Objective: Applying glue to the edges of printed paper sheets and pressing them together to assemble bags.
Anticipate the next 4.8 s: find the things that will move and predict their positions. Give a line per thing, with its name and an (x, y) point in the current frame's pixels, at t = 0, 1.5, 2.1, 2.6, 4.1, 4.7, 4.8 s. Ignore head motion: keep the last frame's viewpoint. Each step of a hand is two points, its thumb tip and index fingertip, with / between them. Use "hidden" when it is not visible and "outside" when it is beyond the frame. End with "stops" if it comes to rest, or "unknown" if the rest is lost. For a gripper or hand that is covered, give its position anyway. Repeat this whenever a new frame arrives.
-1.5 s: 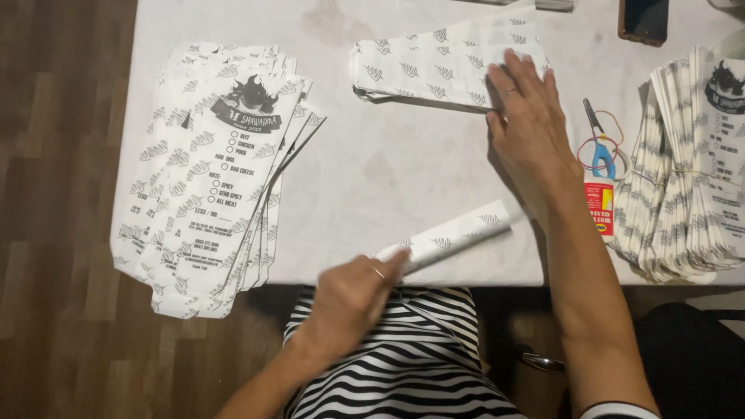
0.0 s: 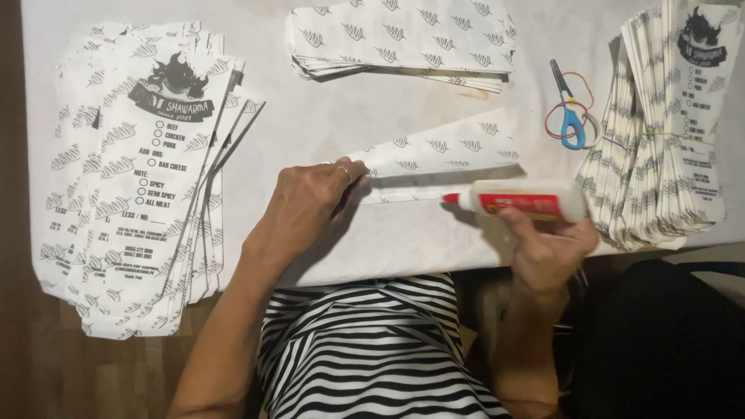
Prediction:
white glue bottle with red label: (521, 203) (418, 192) (574, 184) (571, 191) stops
left hand: (364, 183)/(362, 176) (345, 147)/(350, 152) (368, 214)/(366, 183) (369, 219)/(383, 192) (385, 225)/(380, 199) (456, 192)/(435, 144) (455, 207)/(415, 144)
right hand: (496, 213)/(540, 190) (395, 201)/(425, 183) (587, 175)/(623, 169) (445, 215)/(456, 180) (401, 195)/(392, 157) (451, 171)/(478, 109) (453, 170)/(483, 109)

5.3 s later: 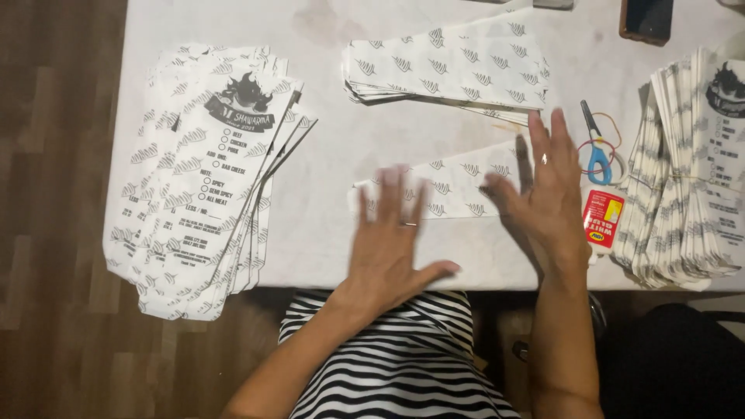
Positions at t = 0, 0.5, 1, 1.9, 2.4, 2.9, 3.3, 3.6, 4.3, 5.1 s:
white glue bottle with red label: (602, 221) (602, 221) (602, 221) (596, 222) (631, 252) (584, 245) (605, 259) (548, 241) (587, 242) (425, 216)
printed white paper bag: (446, 186) (412, 284) (222, 183) (214, 189) stops
printed white paper bag: (448, 68) (446, 64) (429, 193) (429, 193) (420, 204) (430, 196) (437, 188) (433, 187) (428, 191) (418, 170)
left hand: (466, 276)/(423, 181) (392, 295)/(404, 260) (203, 188)/(191, 163) (378, 216)/(381, 205) (367, 206)/(362, 209) (367, 199)/(365, 197) (367, 193)/(366, 191) (369, 187)/(359, 193) (366, 185)/(356, 195) (357, 173)/(359, 182)
right hand: (487, 175)/(541, 113) (474, 111)/(466, 72) (456, 230)/(474, 193) (580, 228)/(633, 219) (593, 239)/(651, 230) (567, 239)/(605, 240) (586, 254)/(621, 258) (519, 245)/(564, 238) (566, 247)/(605, 241) (416, 228)/(444, 213)

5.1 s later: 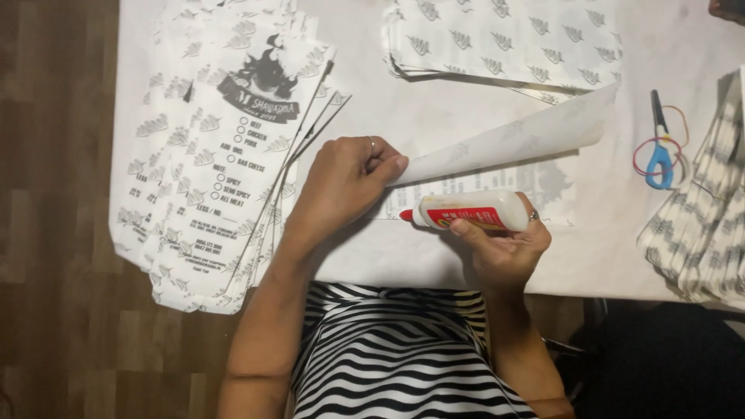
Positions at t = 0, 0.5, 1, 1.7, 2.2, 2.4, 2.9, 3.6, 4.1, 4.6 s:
white glue bottle with red label: (469, 213) (566, 201) (650, 219) stops
printed white paper bag: (471, 163) (476, 182) (465, 183) stops
left hand: (399, 161)/(398, 170) (409, 191)/(401, 193) (402, 207)/(402, 195) (402, 198)/(399, 200) (412, 215)/(413, 201) (415, 224)/(417, 204) (431, 206)/(413, 206) (361, 200)/(351, 161) (382, 205)/(390, 194) (384, 200)/(388, 201)
right hand: (453, 222)/(486, 207) (572, 213)/(637, 181) (581, 225)/(581, 218) (533, 215)/(533, 218) (526, 218)/(529, 215) (512, 232)/(512, 216) (487, 217)/(516, 149) (492, 218)/(544, 141) (491, 217)/(540, 143) (487, 209)/(548, 134)

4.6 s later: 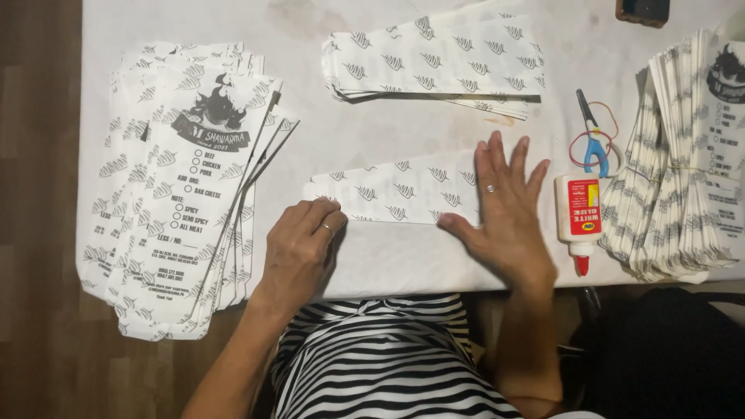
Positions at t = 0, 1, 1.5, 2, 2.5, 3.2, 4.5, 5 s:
white glue bottle with red label: (580, 214) (580, 214) (580, 214) (580, 214) (611, 221) (509, 233) (428, 234) (492, 213)
printed white paper bag: (407, 192) (410, 192) (374, 261) (193, 202) stops
printed white paper bag: (434, 58) (434, 58) (432, 60) (401, 197) (416, 192) (426, 188) (410, 179) (418, 180)
left hand: (338, 216)/(342, 217) (428, 287)/(400, 200) (343, 271)/(329, 220) (297, 212)/(302, 210) (380, 231)/(376, 223) (366, 206)/(359, 210) (348, 188)/(352, 196) (362, 212)/(367, 212)
right hand: (438, 215)/(482, 141) (503, 235)/(542, 189) (480, 107)/(456, 66) (511, 216)/(505, 199) (577, 226)/(611, 223) (493, 238)/(526, 224) (418, 245)/(449, 228) (472, 228)/(496, 213)

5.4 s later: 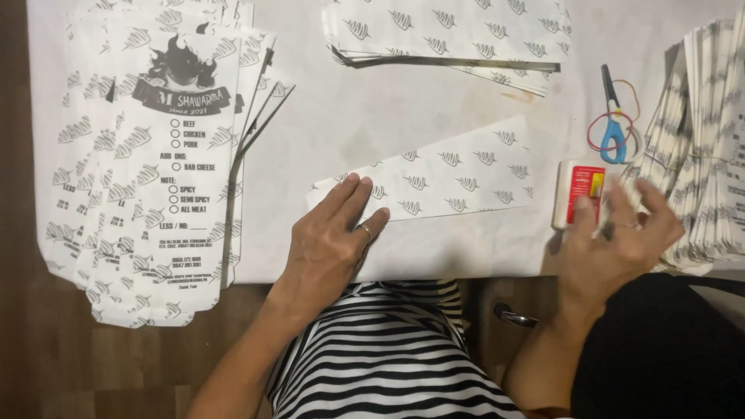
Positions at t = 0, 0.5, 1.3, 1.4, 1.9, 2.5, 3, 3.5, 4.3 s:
white glue bottle with red label: (581, 196) (581, 196) (581, 196) (581, 196) (581, 196) (581, 196) (581, 196) (596, 193) (550, 215)
printed white paper bag: (428, 180) (424, 175) (420, 193) (419, 195) (426, 192) (420, 205) (210, 152) (174, 175) (174, 175)
printed white paper bag: (448, 28) (448, 28) (448, 28) (448, 28) (448, 28) (450, 18) (450, 87) (447, 177) (446, 177)
left hand: (375, 214)/(382, 212) (388, 224)/(392, 208) (391, 258)/(407, 213) (389, 256)/(403, 213) (464, 243)/(439, 167) (422, 299)/(438, 215) (155, 193)/(117, 161) (390, 217)/(392, 187) (380, 183)/(376, 189)
right hand: (586, 192)/(610, 182) (485, 215)/(488, 193) (420, 258)/(442, 191) (400, 266)/(401, 186) (466, 205)/(510, 145) (480, 90)/(488, 31) (484, 112)/(460, 70) (560, 216)/(609, 181) (538, 218)/(565, 206)

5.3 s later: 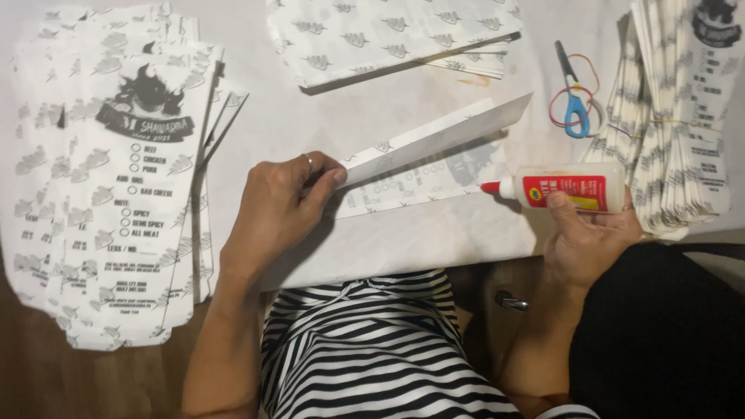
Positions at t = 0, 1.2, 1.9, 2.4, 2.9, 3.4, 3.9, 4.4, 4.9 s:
white glue bottle with red label: (561, 189) (555, 193) (560, 189) (560, 189) (560, 189) (560, 189) (560, 189) (615, 199) (473, 196)
printed white paper bag: (407, 163) (395, 168) (401, 165) (380, 184) (386, 186) (348, 218) (132, 193) (126, 196) (126, 196)
printed white paper bag: (398, 35) (398, 35) (398, 35) (398, 35) (398, 35) (402, 50) (399, 168) (394, 162) (401, 158)
left hand: (340, 174)/(341, 182) (377, 236)/(367, 190) (377, 254)/(350, 180) (399, 230)/(370, 166) (409, 272)/(367, 172) (300, 254)/(299, 209) (133, 198)/(96, 183) (344, 207)/(344, 189) (326, 178)/(319, 183)
right hand: (553, 188)/(587, 175) (571, 184)/(600, 158) (482, 208)/(514, 160) (371, 247)/(370, 161) (439, 138)/(485, 69) (436, 72)/(402, 31) (548, 192)/(578, 148) (596, 199)/(629, 182) (458, 206)/(499, 185)

